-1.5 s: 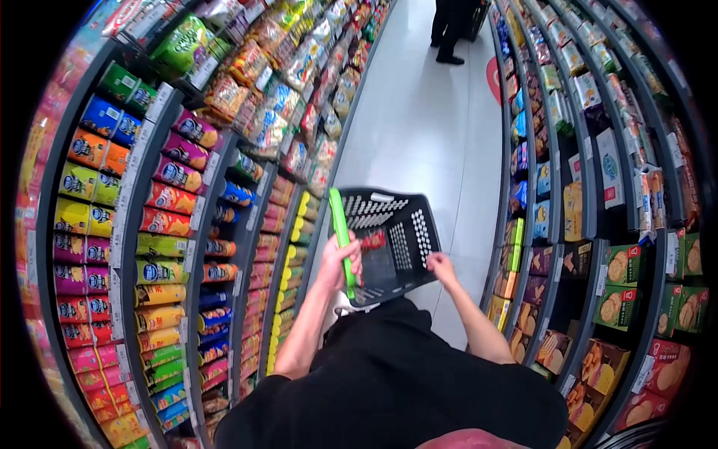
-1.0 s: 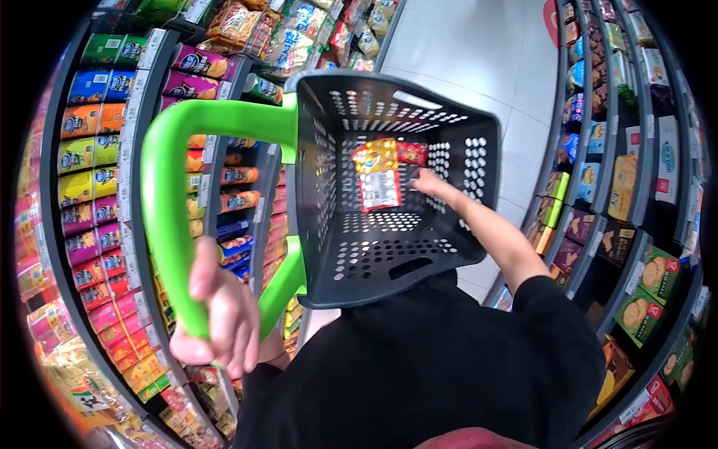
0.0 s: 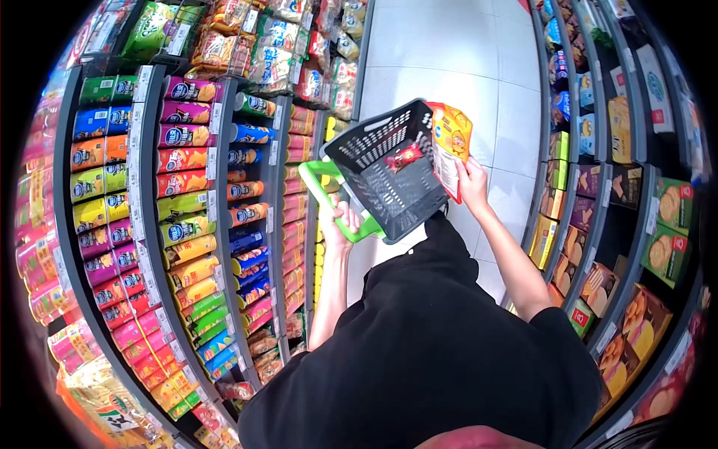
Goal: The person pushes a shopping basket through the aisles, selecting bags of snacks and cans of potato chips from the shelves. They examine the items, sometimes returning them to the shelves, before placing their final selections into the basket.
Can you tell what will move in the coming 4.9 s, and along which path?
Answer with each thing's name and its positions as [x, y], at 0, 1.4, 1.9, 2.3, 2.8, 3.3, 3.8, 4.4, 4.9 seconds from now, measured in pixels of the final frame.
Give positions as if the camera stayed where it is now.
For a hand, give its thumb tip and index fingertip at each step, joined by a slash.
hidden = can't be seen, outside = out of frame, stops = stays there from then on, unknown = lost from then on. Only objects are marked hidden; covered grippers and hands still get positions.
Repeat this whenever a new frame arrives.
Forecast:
black shopping basket with green handle: [388, 171] [366, 254] stops
yellow and red snack bag: [450, 148] [354, 391] [354, 421] [310, 434] [298, 428] [288, 407] hidden hidden hidden
left hand: [339, 209]/[335, 202] [353, 405]/[353, 390] [359, 426]/[363, 420] [317, 434]/[316, 426] [297, 433]/[296, 425] [287, 408]/[286, 403] [276, 392]/[277, 389] [286, 388]/[286, 386] [316, 393]/[318, 391]
right hand: [458, 162]/[458, 164] [350, 386]/[357, 385] [350, 420]/[356, 417] [316, 442]/[315, 439] [301, 429]/[300, 421] [288, 409]/[284, 402] [279, 379]/[276, 376] [291, 396]/[287, 393] [385, 409]/[385, 411]

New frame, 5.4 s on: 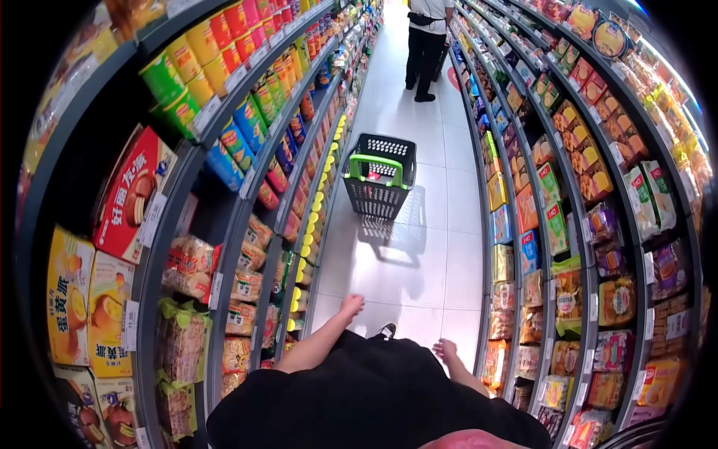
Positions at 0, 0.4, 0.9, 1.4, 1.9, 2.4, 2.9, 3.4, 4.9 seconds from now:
black shopping basket with green handle: [379, 177] [379, 177] [379, 177] [379, 164] [386, 172] [414, 121] [415, 72] [410, 108] [404, 244]
small red snack packet: [374, 176] [374, 176] [374, 176] [374, 176] [374, 176] [374, 176] [379, 176] [404, 153] [381, 315]
left hand: [362, 297]/[363, 299] [400, 193]/[398, 189] [393, 200]/[384, 206] [373, 164]/[377, 168] [373, 165]/[375, 170] [409, 99]/[403, 102] [448, 33]/[429, 29] [401, 116]/[392, 115] [369, 328]/[368, 307]
right hand: [439, 340]/[437, 341] [446, 289]/[443, 290] [452, 230]/[451, 234] [413, 201]/[413, 206] [431, 179]/[430, 183] [417, 162]/[414, 169] [378, 172]/[379, 182] [409, 154]/[405, 157] [375, 301]/[368, 302]

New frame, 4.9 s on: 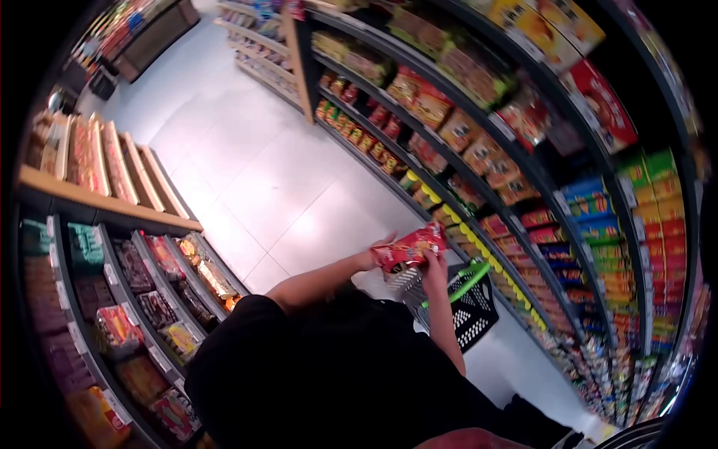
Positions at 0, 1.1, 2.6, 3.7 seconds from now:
black shopping basket with green handle: [458, 306] hidden hidden [479, 321]
small red snack packet: [408, 248] [362, 100] hidden hidden
left hand: [397, 232]/[414, 244] [256, 189]/[256, 193] [332, 257]/[328, 266] [447, 284]/[450, 282]
right hand: [426, 251]/[427, 245] [365, 113]/[369, 109] [331, 161]/[334, 164] [313, 331]/[314, 329]

